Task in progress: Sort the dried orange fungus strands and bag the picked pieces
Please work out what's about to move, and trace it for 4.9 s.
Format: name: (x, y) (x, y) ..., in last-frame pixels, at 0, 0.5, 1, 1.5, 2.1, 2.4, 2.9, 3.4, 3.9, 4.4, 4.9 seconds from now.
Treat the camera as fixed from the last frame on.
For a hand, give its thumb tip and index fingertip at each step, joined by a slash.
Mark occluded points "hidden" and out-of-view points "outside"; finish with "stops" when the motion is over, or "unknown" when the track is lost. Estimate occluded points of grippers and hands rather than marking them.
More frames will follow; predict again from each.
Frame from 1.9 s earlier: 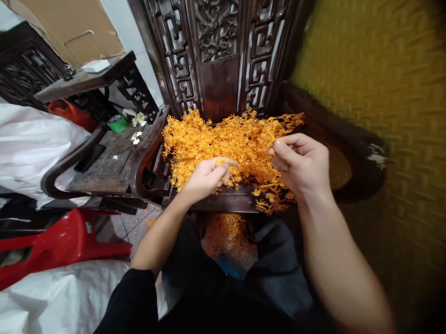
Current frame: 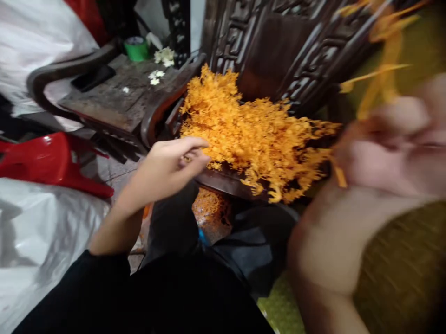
branching orange fungus sprig: hidden (303, 102) (271, 99) (257, 116) (297, 122) (302, 123) (283, 139) (283, 138) (281, 142) (292, 140) (272, 157)
left hand: (202, 161)/(206, 152) (280, 132)/(284, 131) (260, 110)/(265, 108) (261, 116)/(264, 121) (262, 136)/(256, 146) (268, 124)/(277, 112) (282, 152)/(279, 134) (280, 140)/(274, 142) (282, 137)/(274, 142) (276, 100)/(262, 107) (258, 117)/(260, 124)

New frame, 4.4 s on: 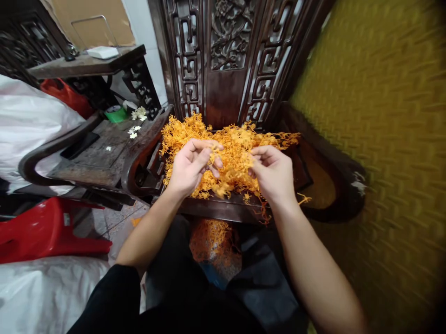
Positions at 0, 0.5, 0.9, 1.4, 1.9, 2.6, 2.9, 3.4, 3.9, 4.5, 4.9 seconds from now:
branching orange fungus sprig: (252, 169) (234, 193) (218, 177) (222, 176) (222, 177) (228, 180) (228, 179) (234, 179) (254, 183) (233, 176) (228, 173)
left hand: (215, 151)/(211, 154) (213, 159)/(218, 164) (217, 157)/(212, 168) (228, 160)/(217, 166) (225, 159)/(220, 173) (230, 171)/(232, 168) (233, 172)/(229, 169) (238, 175)/(229, 176) (220, 156)/(211, 157) (237, 172)/(232, 166) (230, 172)/(231, 175)
right hand: (246, 158)/(254, 156) (235, 159)/(229, 163) (223, 165)/(229, 155) (228, 164)/(245, 161) (243, 160)/(230, 177) (228, 163)/(229, 164) (228, 167)/(229, 165) (238, 157)/(240, 159) (252, 165)/(249, 160) (233, 171)/(236, 171) (229, 163)/(226, 156)

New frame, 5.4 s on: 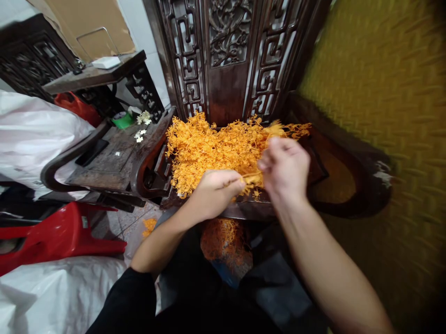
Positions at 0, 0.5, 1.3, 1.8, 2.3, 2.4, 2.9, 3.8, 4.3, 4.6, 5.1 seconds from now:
branching orange fungus sprig: (258, 172) (236, 165) (245, 176) (254, 172) (272, 160) (284, 156) (261, 164) (239, 155) (229, 163) (223, 164) (226, 167)
left hand: (242, 176)/(236, 189) (220, 156)/(224, 147) unknown
right hand: (269, 138)/(271, 150) (238, 161)/(237, 161) (247, 154)/(252, 161) (262, 138)/(264, 148) (299, 126)/(285, 139) (326, 122)/(297, 135) (282, 142)/(279, 149) (241, 156)/(245, 148) (232, 167)/(225, 163) (234, 169)/(221, 162) (233, 171)/(226, 167)

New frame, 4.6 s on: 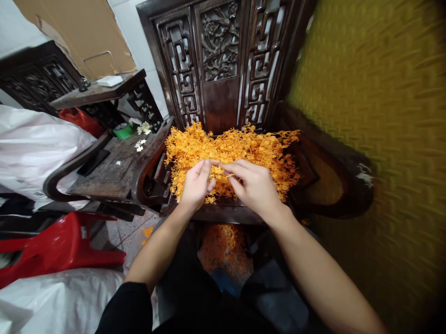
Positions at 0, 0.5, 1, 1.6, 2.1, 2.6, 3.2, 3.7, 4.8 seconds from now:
branching orange fungus sprig: (219, 170) (222, 173) (220, 167) (245, 154) (232, 172) (231, 171) (231, 164) (226, 166) (231, 166)
left hand: (213, 159)/(218, 166) (223, 173)/(217, 174) (220, 174)/(214, 175) (220, 169)/(210, 170) (233, 175)/(229, 172) (228, 180)/(228, 180) (236, 178)/(239, 172) (218, 170)/(218, 169) (225, 181)/(223, 184)
right hand: (229, 174)/(217, 168) (229, 176)/(222, 172) (224, 167)/(223, 170) (249, 157)/(253, 157) (232, 174)/(230, 176) (226, 169)/(225, 169) (231, 165)/(233, 169) (225, 170)/(228, 170) (232, 157)/(241, 165)

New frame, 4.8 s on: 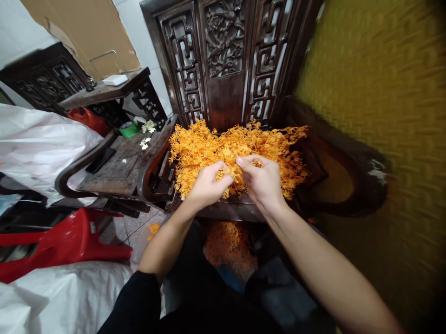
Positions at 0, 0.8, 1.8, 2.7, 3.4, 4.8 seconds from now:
branching orange fungus sprig: (236, 162) (248, 158) (279, 138) (264, 146) (260, 144) (259, 147)
left hand: (229, 177)/(227, 181) (223, 169)/(226, 159) (255, 193)/(255, 191) (239, 188)/(243, 188) (232, 213)/(233, 213) (248, 202)/(247, 197)
right hand: (237, 154)/(245, 161) (252, 152)/(247, 155) (282, 140)/(268, 140) (262, 145)/(255, 149) (261, 145)/(254, 151) (257, 148)/(251, 152)

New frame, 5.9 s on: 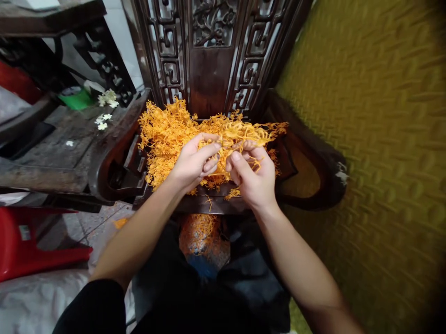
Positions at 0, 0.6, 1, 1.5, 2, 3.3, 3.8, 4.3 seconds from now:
branching orange fungus sprig: (237, 141) (246, 141) (241, 143) (237, 145) (225, 151) (201, 133) (206, 135) (220, 145)
left hand: (225, 145)/(217, 142) (230, 147)/(232, 146) (215, 136)/(219, 140) (207, 128)/(207, 131) (225, 150)/(219, 145) (212, 134)/(201, 140) (213, 137)/(204, 142) (223, 143)/(214, 149)
right hand: (234, 154)/(237, 152) (237, 151)/(242, 151) (234, 152)/(239, 151) (229, 154)/(235, 155) (222, 162)/(222, 162) unknown

